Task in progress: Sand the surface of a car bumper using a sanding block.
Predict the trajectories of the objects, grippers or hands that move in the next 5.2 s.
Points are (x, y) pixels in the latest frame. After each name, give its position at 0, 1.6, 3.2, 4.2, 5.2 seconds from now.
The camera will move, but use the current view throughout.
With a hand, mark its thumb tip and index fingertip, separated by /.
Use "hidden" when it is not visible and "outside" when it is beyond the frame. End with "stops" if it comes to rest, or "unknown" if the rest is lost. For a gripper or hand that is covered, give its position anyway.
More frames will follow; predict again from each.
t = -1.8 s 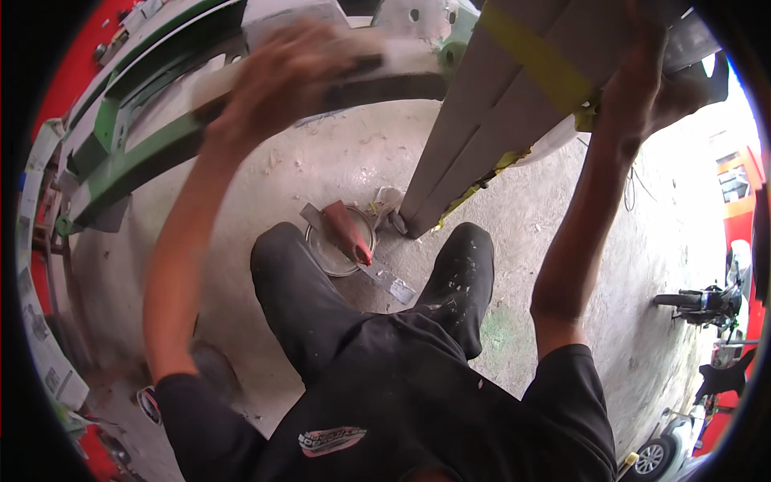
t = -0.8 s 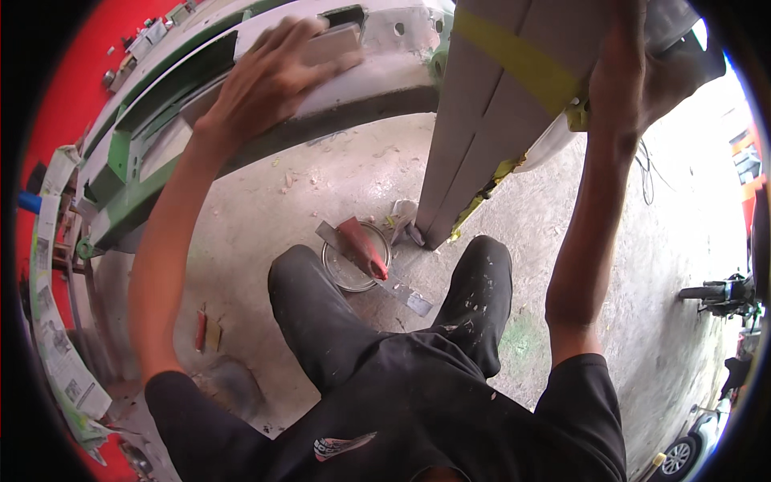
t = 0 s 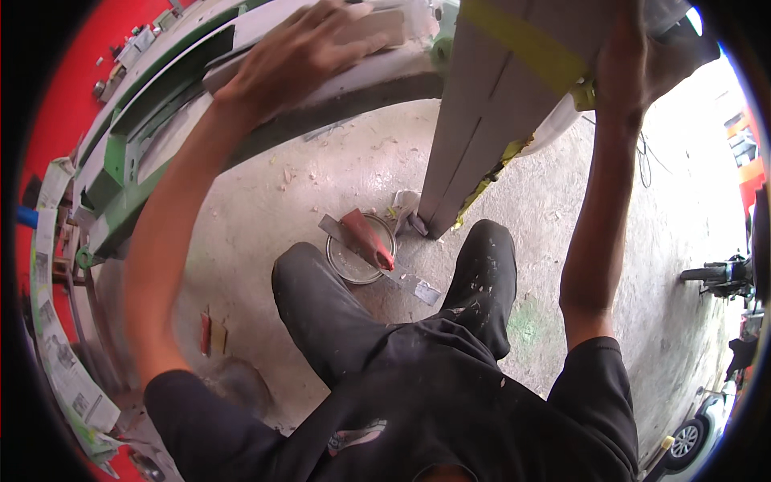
long sanding block: (307, 48) (337, 44) (254, 78) (357, 28) (382, 29)
left hand: (348, 58)/(371, 42) (372, 46)/(396, 37) (282, 74)/(325, 58) (384, 33)/(401, 22) (406, 33)/(412, 23)

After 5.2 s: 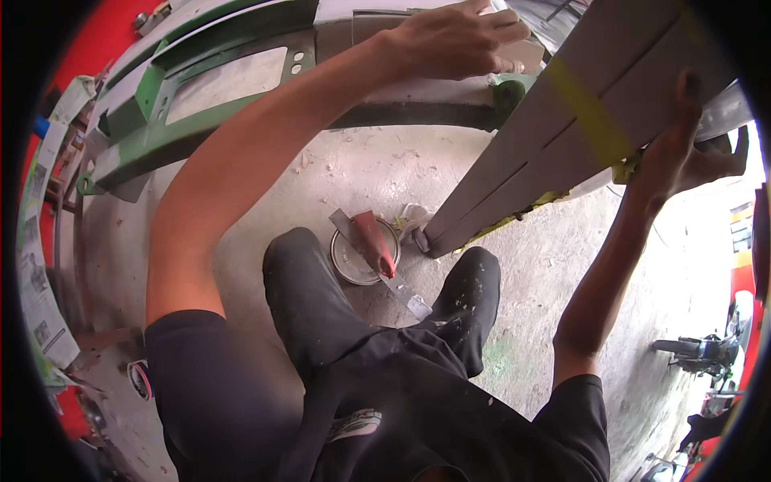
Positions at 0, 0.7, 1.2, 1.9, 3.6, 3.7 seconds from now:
long sanding block: (464, 51) (339, 36) (412, 41) (372, 47) (386, 30) (383, 31)
left hand: (485, 62)/(492, 55) (367, 56)/(411, 50) (435, 59)/(484, 65) (357, 40)/(415, 39) (383, 51)/(422, 38) (378, 53)/(418, 39)

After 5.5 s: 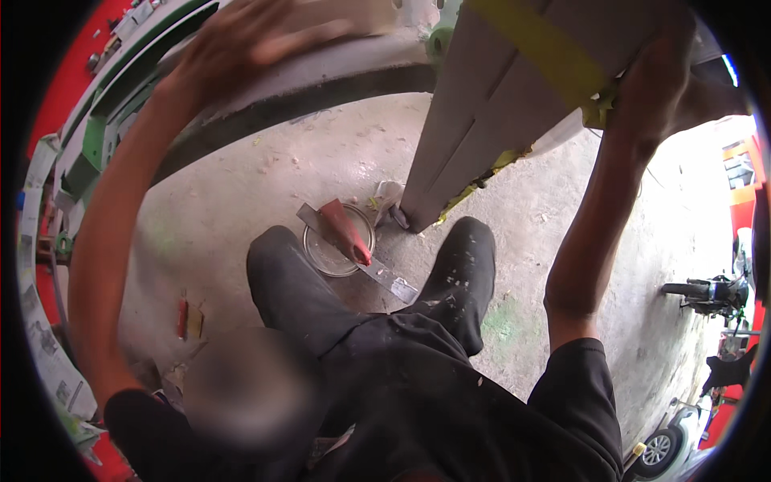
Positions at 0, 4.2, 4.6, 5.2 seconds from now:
long sanding block: (283, 30) (308, 23) (274, 24) outside
left hand: (292, 39)/(340, 24) (321, 23)/(374, 15) (277, 35)/(324, 17) outside

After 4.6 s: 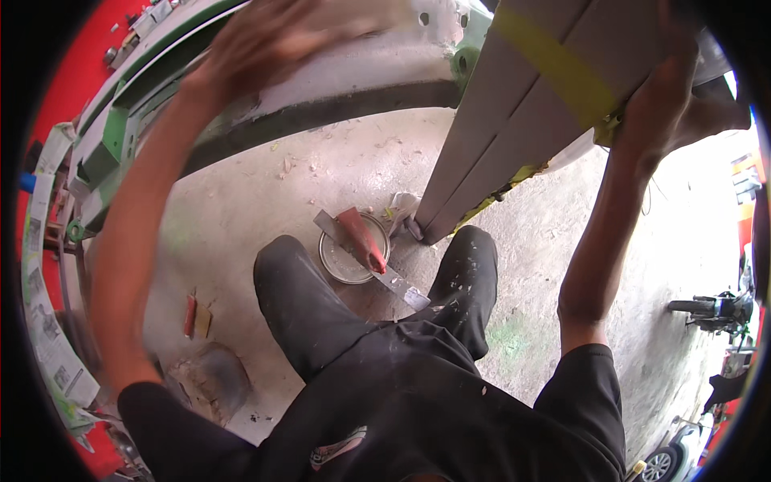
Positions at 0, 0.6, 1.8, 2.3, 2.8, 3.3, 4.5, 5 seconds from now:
long sanding block: (313, 27) (344, 5) (345, 72) (329, 34) (339, 43) (357, 15) outside (369, 11)
left hand: (315, 37)/(362, 25) outside (383, 19)/(372, 10) outside (373, 4)/outside outside (407, 3)/outside outside

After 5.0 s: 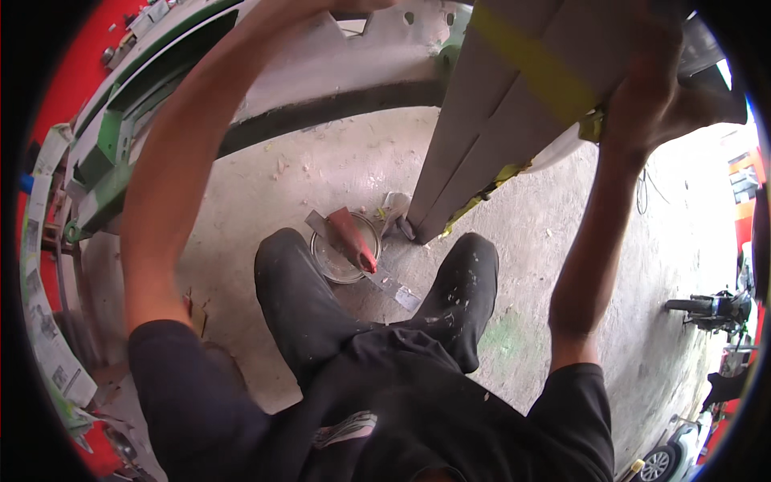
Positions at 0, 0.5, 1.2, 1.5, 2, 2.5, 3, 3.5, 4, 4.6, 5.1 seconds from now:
long sanding block: (349, 10) (362, 2) outside outside outside outside outside outside (360, 1) outside outside

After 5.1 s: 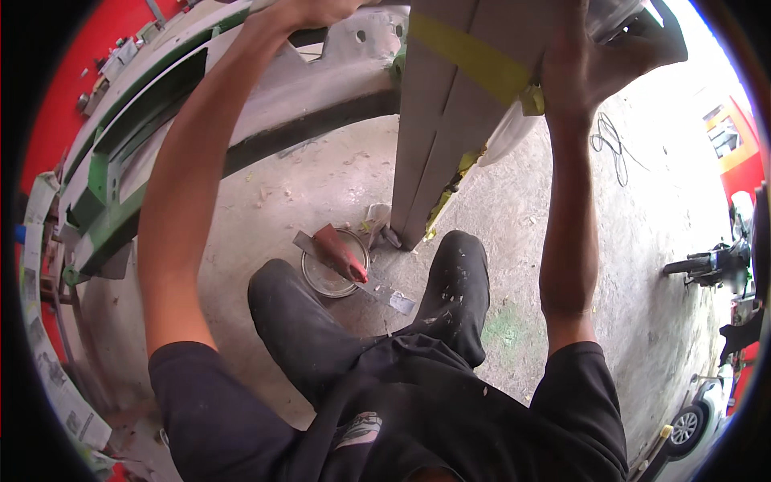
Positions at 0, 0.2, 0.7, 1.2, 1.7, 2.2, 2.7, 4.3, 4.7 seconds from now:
long sanding block: (337, 7) (316, 22) (159, 17) (128, 168) (128, 173) (137, 167) hidden (130, 180) (133, 177)
left hand: (367, 8)/outside (327, 31)/(350, 16) (161, 16)/(162, 4) (130, 179)/(126, 159) (130, 203)/(129, 184) (132, 196)/(129, 171) unknown
right hand: outside outside/(656, 1) outside (601, 77)/(653, 57) (640, 80)/(679, 68) (652, 77)/(650, 61) (647, 83)/(659, 80) (198, 120)/(234, 62) (230, 79)/(277, 24)

